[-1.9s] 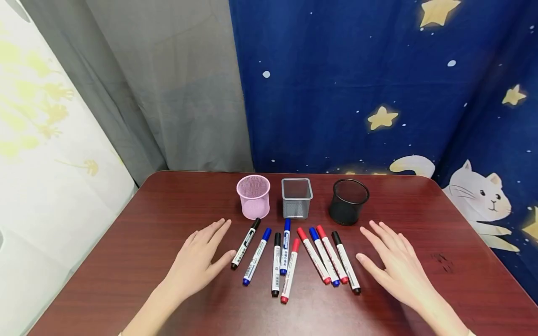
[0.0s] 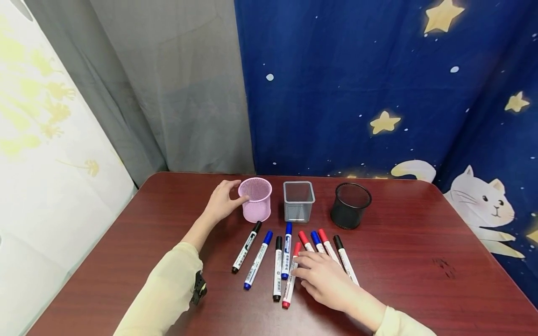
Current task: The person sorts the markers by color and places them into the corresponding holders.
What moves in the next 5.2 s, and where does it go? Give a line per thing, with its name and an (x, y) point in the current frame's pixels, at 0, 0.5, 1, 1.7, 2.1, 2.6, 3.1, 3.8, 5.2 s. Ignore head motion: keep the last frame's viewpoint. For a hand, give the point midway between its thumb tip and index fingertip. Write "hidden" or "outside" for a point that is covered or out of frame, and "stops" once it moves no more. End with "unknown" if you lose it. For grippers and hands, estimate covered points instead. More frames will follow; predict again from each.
red-capped white marker: (292, 276) (292, 276) (292, 276) (292, 282) (292, 283) (296, 274) (299, 248) (306, 205) (279, 153)
right hand: (292, 279) (290, 284) (287, 283) (285, 287) (284, 288) (285, 279) (290, 248) (298, 206) (272, 145)

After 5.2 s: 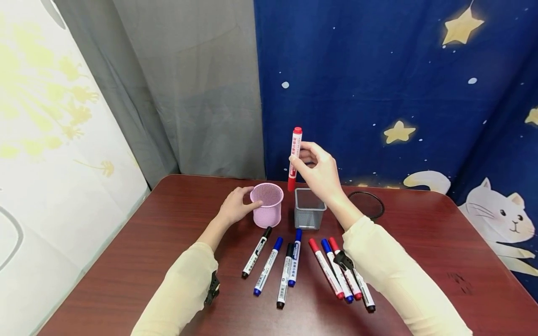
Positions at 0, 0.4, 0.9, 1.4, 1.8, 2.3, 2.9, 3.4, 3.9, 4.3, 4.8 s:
red-capped white marker: (294, 160) (288, 158) (277, 164) (270, 172) (271, 177) (271, 183) (263, 199) stops
right hand: (288, 152) (281, 150) (270, 156) (263, 166) (263, 171) (264, 176) (269, 176) (275, 176) (281, 189) (288, 200) (297, 213)

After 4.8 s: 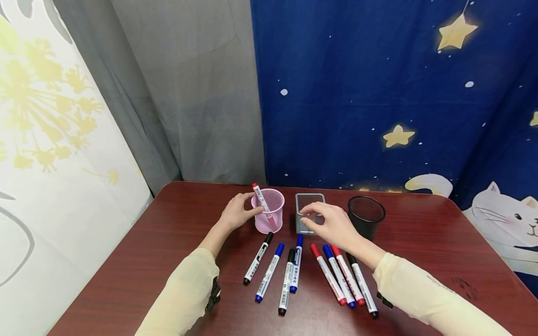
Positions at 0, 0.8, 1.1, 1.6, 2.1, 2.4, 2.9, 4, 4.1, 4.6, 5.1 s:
red-capped white marker: (328, 273) (328, 273) (328, 273) (328, 273) (328, 273) (329, 274) (324, 275) (321, 274) (320, 272) (318, 267) (318, 262)
right hand: (297, 218) (312, 243) (318, 250) (323, 259) (323, 269) (323, 272) (317, 277) (312, 275) (313, 274) (313, 268) (309, 261)

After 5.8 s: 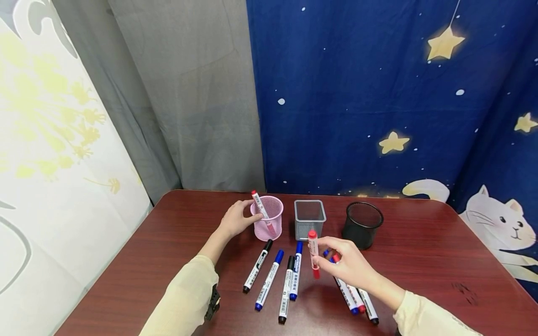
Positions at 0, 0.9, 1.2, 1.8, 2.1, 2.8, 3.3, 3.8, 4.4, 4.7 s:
red-capped white marker: (314, 255) (306, 230) (303, 223) (293, 204) (287, 195) (272, 188) (269, 189) (269, 193) (267, 210) (267, 210)
right hand: (308, 256) (300, 228) (296, 221) (286, 201) (280, 192) (265, 185) (262, 185) (262, 190) (264, 193) (267, 193)

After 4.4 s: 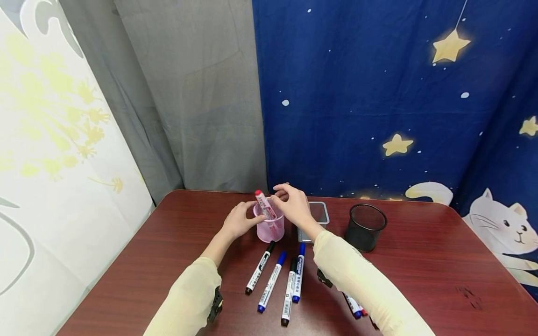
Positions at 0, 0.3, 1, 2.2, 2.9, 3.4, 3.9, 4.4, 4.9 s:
red-capped white marker: (363, 311) (363, 311) (363, 311) (363, 311) (363, 311) (363, 311) (363, 311) (361, 292) (358, 294)
blue-capped white marker: (351, 302) (351, 302) (351, 302) (351, 302) (351, 302) (351, 302) (351, 302) (347, 290) (338, 289)
right hand: (268, 194) (271, 193) (281, 195) (313, 230) (334, 255) (341, 273) (344, 280) (343, 282) (339, 286)

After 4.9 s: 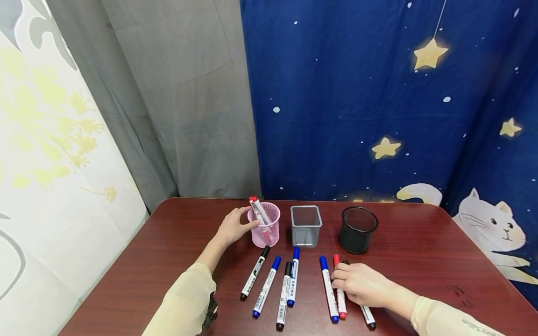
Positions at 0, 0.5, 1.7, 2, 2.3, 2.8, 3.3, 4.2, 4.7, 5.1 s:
red-capped white marker: (340, 287) (339, 288) (326, 276) (320, 267) (315, 264) (308, 247) (297, 226) (279, 201) (270, 196) (268, 195)
right hand: (334, 289) (335, 290) (321, 276) (314, 272) (309, 267) (302, 248) (292, 226) (273, 200) (265, 194) (263, 195)

